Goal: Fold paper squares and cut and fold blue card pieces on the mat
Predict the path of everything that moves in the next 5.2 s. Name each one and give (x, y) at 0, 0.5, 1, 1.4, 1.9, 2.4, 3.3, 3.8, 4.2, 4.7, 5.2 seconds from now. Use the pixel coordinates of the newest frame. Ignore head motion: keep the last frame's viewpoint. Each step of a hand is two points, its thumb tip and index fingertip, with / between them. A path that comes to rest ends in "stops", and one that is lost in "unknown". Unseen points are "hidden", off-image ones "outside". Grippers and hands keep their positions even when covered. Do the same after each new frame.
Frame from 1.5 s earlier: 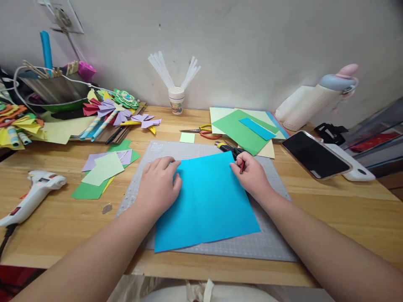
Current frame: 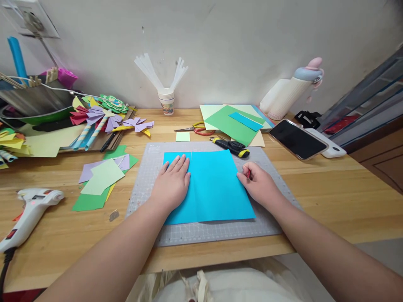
large blue card sheet: (215, 187) (219, 187) (219, 187) (220, 187) (222, 188) (247, 196) (256, 202) (255, 202) (239, 206) (185, 205) (191, 210)
narrow blue card piece: hidden (179, 187) (178, 183) (177, 184) (177, 185) (176, 186) (184, 172) (191, 137) (192, 142) stops
red pencil: (247, 173) (248, 179) (255, 189) (259, 192) (262, 204) (298, 206) (305, 198) (308, 199) (281, 182) (212, 170) (211, 173)
left hand: (190, 173)/(190, 159) (190, 172)/(190, 159) (191, 188)/(191, 172) unknown
right hand: (238, 173)/(247, 175) (239, 179)/(247, 181) (243, 190)/(251, 192) (246, 190)/(256, 195) (248, 201)/(258, 205) (279, 199)/(290, 204) (286, 190)/(295, 196) (288, 190)/(293, 195) (258, 180)/(269, 181) (198, 174)/(207, 171) (196, 177)/(207, 173)

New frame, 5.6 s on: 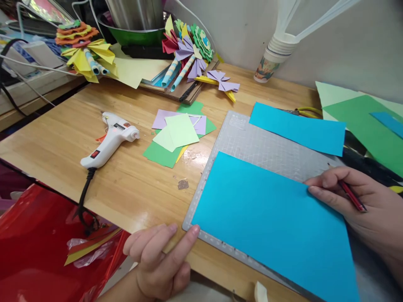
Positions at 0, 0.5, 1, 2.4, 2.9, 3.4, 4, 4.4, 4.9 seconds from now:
large blue card sheet: (271, 218) (270, 218) (268, 218) (266, 217) (268, 217) (262, 216) stops
red pencil: (351, 195) (350, 197) (347, 197) (338, 191) (338, 191) (334, 177) (242, 144) (236, 157) (237, 166)
left hand: (185, 264)/(195, 231) (183, 264)/(196, 228) (184, 262)/(198, 226) (193, 239)/(202, 233) (193, 240)/(201, 234) (198, 242)/(204, 236) (198, 237)/(204, 230) (207, 223)/(211, 216) (208, 224)/(214, 216)
right hand: (307, 188)/(323, 187) (308, 191)/(322, 188) (307, 191)/(320, 188) (298, 187)/(309, 184) (298, 187)/(307, 183) (284, 163)/(261, 178) (224, 143)/(226, 145) (215, 163)/(221, 165) (222, 170)/(231, 171)

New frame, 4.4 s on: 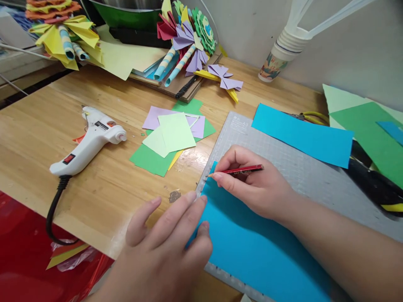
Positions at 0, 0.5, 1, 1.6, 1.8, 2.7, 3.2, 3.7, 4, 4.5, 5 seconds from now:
large blue card sheet: (261, 239) (261, 240) (260, 241) (261, 241) (260, 242) (261, 217) (262, 224) (258, 224) (260, 229) (268, 231) (259, 222)
red pencil: (238, 170) (238, 180) (239, 179) (239, 182) (237, 181) (311, 290) outside outside (401, 233) (376, 228) (365, 223)
left hand: (201, 249)/(206, 235) (202, 248)/(209, 236) (206, 248)/(206, 234) (204, 249)/(207, 233) (204, 247)/(208, 233) (223, 252)/(233, 233) (229, 260)/(254, 272) (232, 264)/(252, 269) (236, 263)/(253, 268) (235, 265)/(255, 271) (235, 266)/(254, 271)
right hand: (213, 175)/(220, 178) (221, 183)/(231, 186) (220, 182)/(229, 186) (221, 183)/(230, 188) (220, 183)/(230, 188) (283, 278)/(275, 277) outside outside (350, 215)/(340, 211) (333, 217)/(341, 218) (323, 223)/(346, 221)

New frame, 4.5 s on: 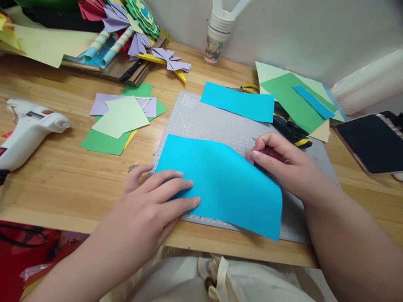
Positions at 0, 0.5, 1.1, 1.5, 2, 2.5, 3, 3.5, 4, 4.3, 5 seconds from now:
large blue card sheet: (219, 182) (213, 178) (213, 180) (213, 179) (212, 179) (210, 179) (208, 173) (206, 175) (206, 174) (204, 174) (202, 175)
red pencil: (271, 152) (270, 153) (265, 154) (265, 153) (265, 154) (314, 168) (238, 210) (240, 210) (236, 209) (232, 217) (229, 227)
left hand: (185, 205)/(202, 206) (185, 206)/(201, 207) (185, 207)/(205, 207) (183, 209)/(207, 208) (186, 213)/(205, 212) (185, 216)/(203, 212) (186, 218)/(202, 212) (144, 230)/(153, 198) (161, 224)/(169, 206) (182, 234)/(196, 216) (184, 235)/(195, 215)
right hand: (249, 154)/(257, 154) (250, 162)/(261, 156) (248, 164)/(257, 158) (247, 163)/(256, 157) (248, 164)/(256, 158) (296, 156)/(257, 160) (216, 215)/(222, 217) (216, 209)/(220, 215) (216, 210)/(218, 216) (212, 216)/(216, 223) (209, 222)/(212, 233)

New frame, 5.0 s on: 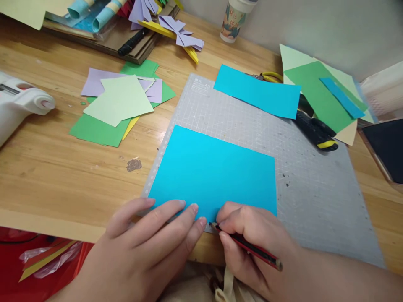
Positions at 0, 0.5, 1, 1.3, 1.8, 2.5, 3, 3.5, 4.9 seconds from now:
large blue card sheet: (214, 176) (214, 176) (214, 176) (212, 179) (225, 187) (286, 120) (282, 169) (279, 157) (287, 155)
red pencil: (249, 246) (249, 248) (249, 246) (281, 182) (266, 129) hidden (346, 210) (346, 170) (270, 197)
left hand: (191, 248)/(204, 223) (191, 248)/(205, 223) (190, 247)/(205, 223) (170, 237)/(192, 224) (170, 243)/(194, 220) unknown
right hand: (222, 235)/(227, 250) (221, 237)/(227, 253) (220, 234)/(229, 251) (263, 178)/(256, 184) (254, 128)/(256, 138) unknown

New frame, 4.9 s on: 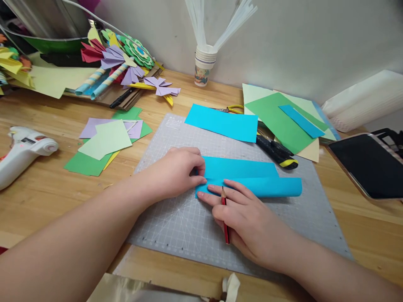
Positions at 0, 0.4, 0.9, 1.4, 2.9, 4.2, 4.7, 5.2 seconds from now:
red pencil: (225, 218) (224, 218) (225, 217) (225, 216) (222, 211) (221, 215) (220, 231) (249, 237)
left hand: (204, 179)/(200, 179) (195, 166)/(198, 167) (198, 170)/(199, 166) (198, 171)/(199, 166) (196, 169)/(199, 166) (198, 176)/(201, 166) (198, 176)/(201, 167) (201, 175)/(201, 166)
right hand: (230, 221)/(213, 225) (229, 221)/(213, 225) (229, 220)/(213, 225) (228, 220)/(214, 225) (225, 216)/(213, 219) (225, 220)/(212, 225) (219, 233)/(213, 238) (251, 234)/(240, 236)

